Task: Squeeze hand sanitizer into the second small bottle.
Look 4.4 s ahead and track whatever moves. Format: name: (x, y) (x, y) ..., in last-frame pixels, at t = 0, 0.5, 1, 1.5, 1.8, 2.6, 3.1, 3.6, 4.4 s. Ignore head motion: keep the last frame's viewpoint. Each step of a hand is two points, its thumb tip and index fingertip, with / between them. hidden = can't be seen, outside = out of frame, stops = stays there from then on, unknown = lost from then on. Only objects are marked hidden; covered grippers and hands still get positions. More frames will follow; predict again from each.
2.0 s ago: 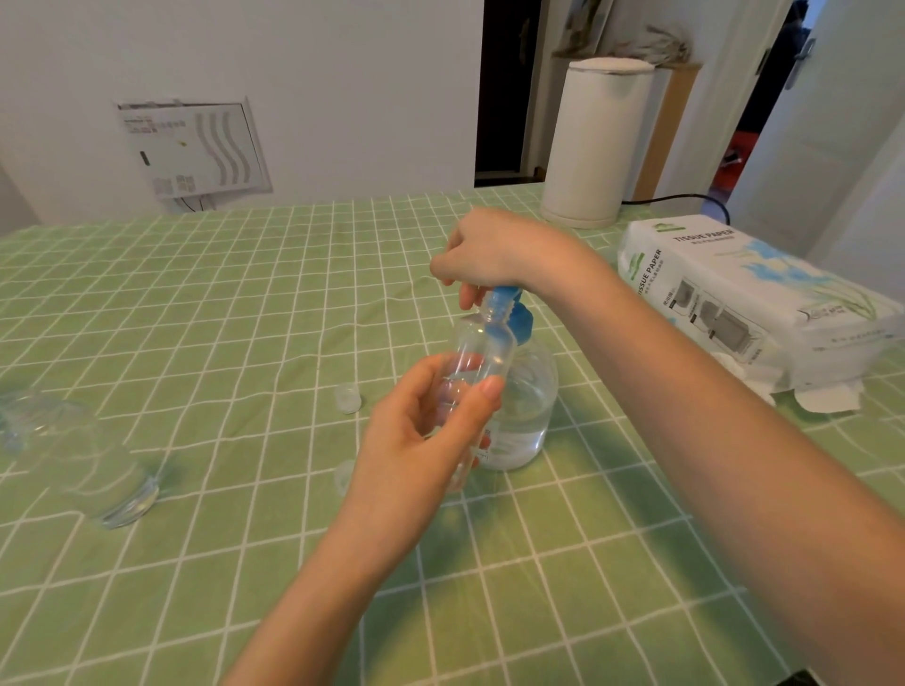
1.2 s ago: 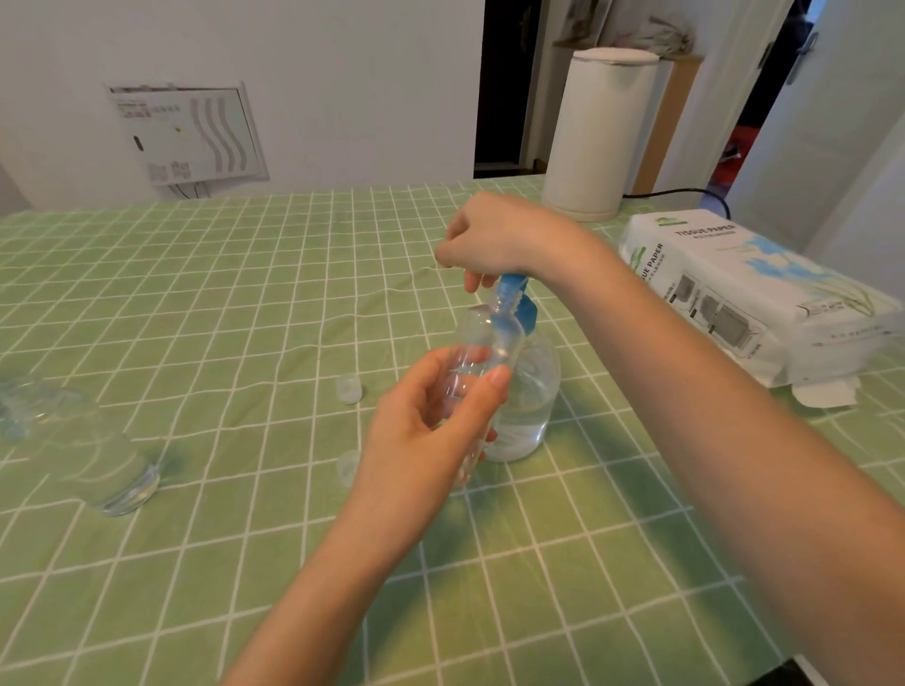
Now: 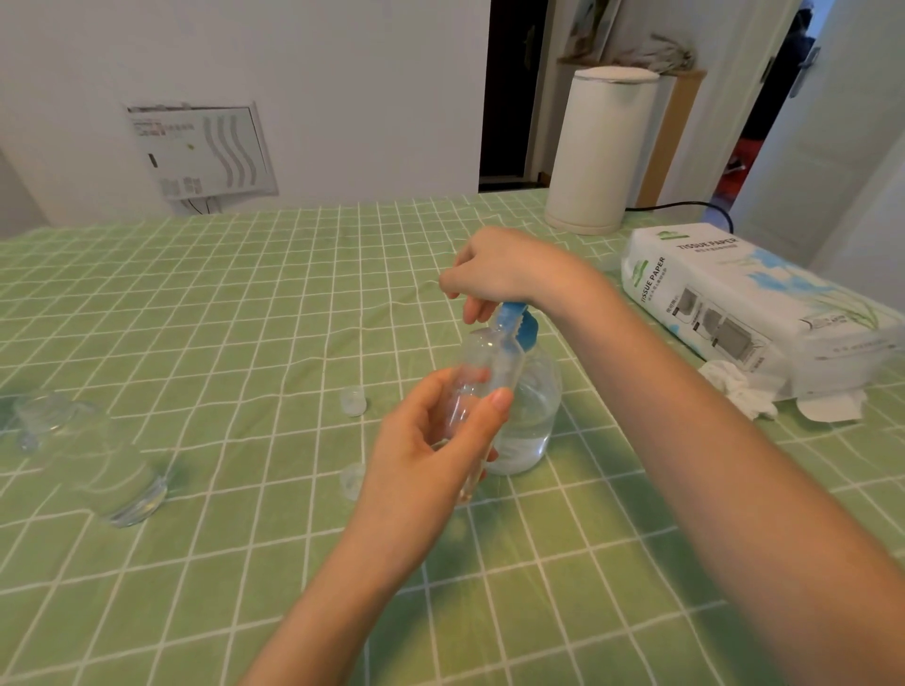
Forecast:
right hand: (446, 281)/(452, 299) (445, 266)/(453, 275) (445, 288)/(455, 298) (449, 270)/(456, 280) (447, 285)/(456, 294) (444, 276)/(453, 283) (446, 259)/(454, 269) (425, 247)/(438, 299) (439, 280)/(443, 317)

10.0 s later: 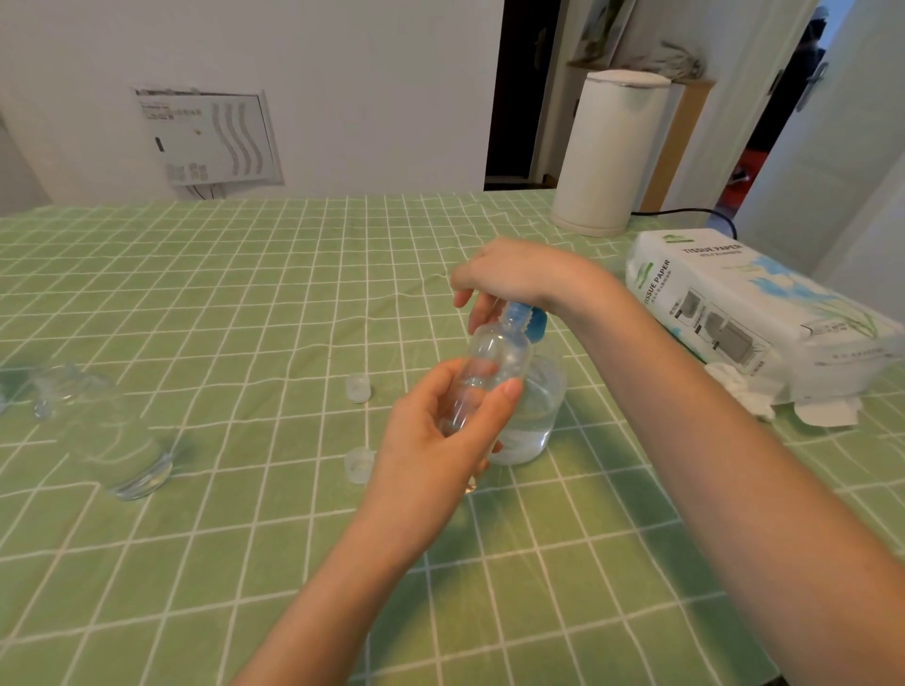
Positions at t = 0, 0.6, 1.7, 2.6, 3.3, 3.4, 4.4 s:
left hand: (526, 388)/(527, 369) (527, 381)/(522, 356) (526, 389)/(529, 369) (523, 391)/(523, 368) (525, 383)/(522, 362) (523, 389)/(523, 367) (527, 372)/(524, 349)
right hand: (454, 283)/(455, 309) (450, 271)/(453, 299) (441, 287)/(450, 318) (446, 287)/(451, 320) (449, 279)/(447, 299) (451, 282)/(448, 307) (447, 244)/(457, 286)

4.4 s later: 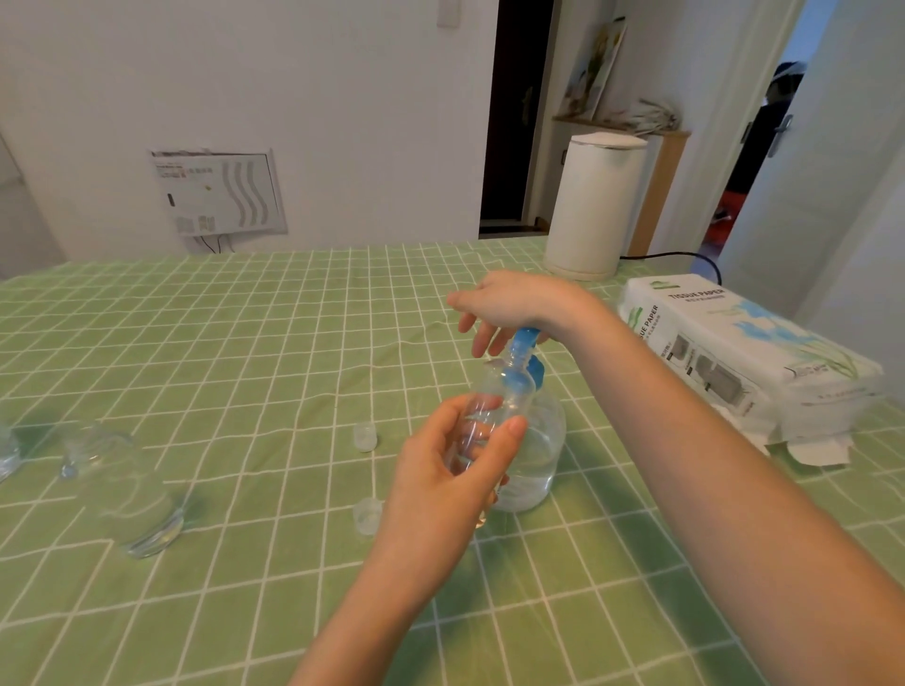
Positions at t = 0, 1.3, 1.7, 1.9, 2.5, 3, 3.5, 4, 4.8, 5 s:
right hand: (449, 300)/(459, 337) (472, 303)/(475, 317) (469, 319)/(474, 332) (468, 322)/(474, 336) (468, 317)/(474, 327) (469, 308)/(476, 320) (466, 321)/(470, 332) (468, 286)/(460, 300) (461, 328)/(455, 351) (461, 333)/(452, 354)

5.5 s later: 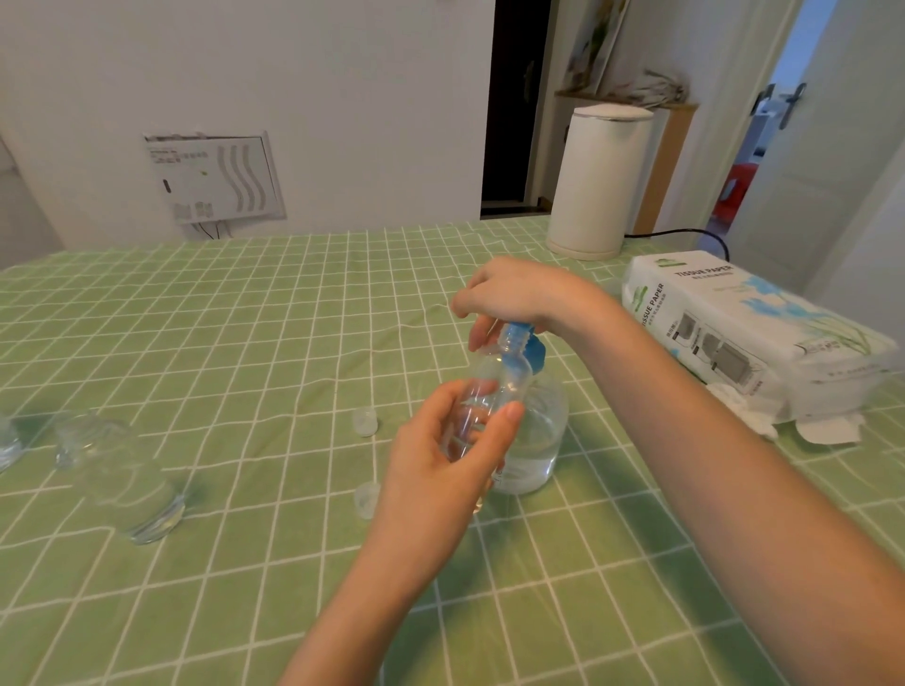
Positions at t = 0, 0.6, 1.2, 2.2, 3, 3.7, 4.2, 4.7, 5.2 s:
right hand: (452, 305)/(459, 314) (458, 314)/(464, 320) (455, 316)/(463, 320) (450, 312)/(456, 317) (448, 304)/(459, 313) (447, 321)/(444, 334) (446, 312)/(455, 322) stops

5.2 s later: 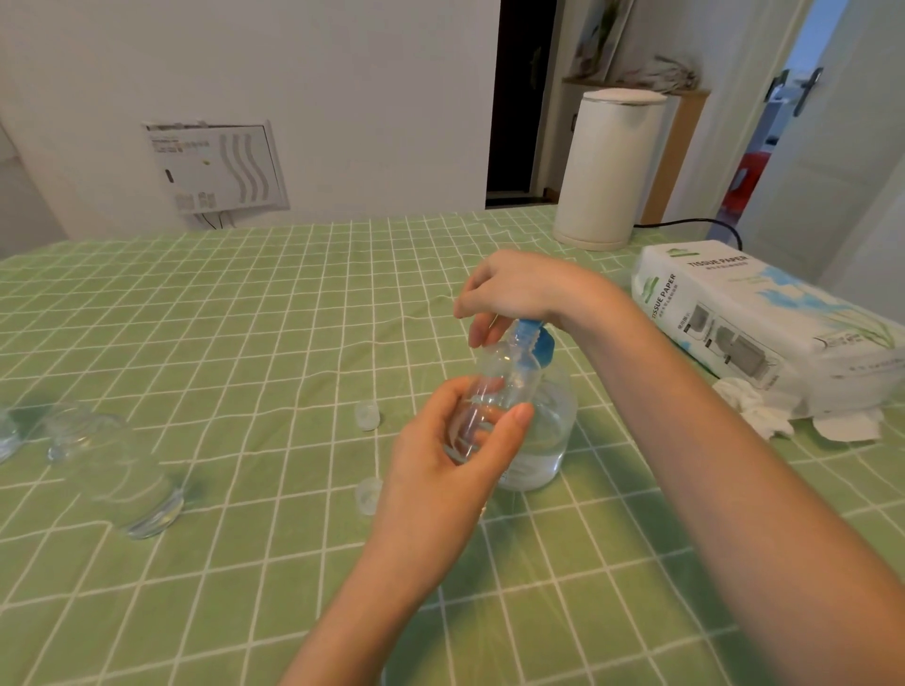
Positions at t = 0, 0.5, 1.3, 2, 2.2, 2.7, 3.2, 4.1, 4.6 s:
right hand: (455, 312)/(462, 315) (455, 301)/(466, 307) (455, 315)/(458, 323) (459, 232)/(460, 254) (447, 255)/(463, 280) (449, 268)/(463, 288) (452, 280)/(463, 298) (454, 281)/(459, 298) (447, 276)/(458, 295)

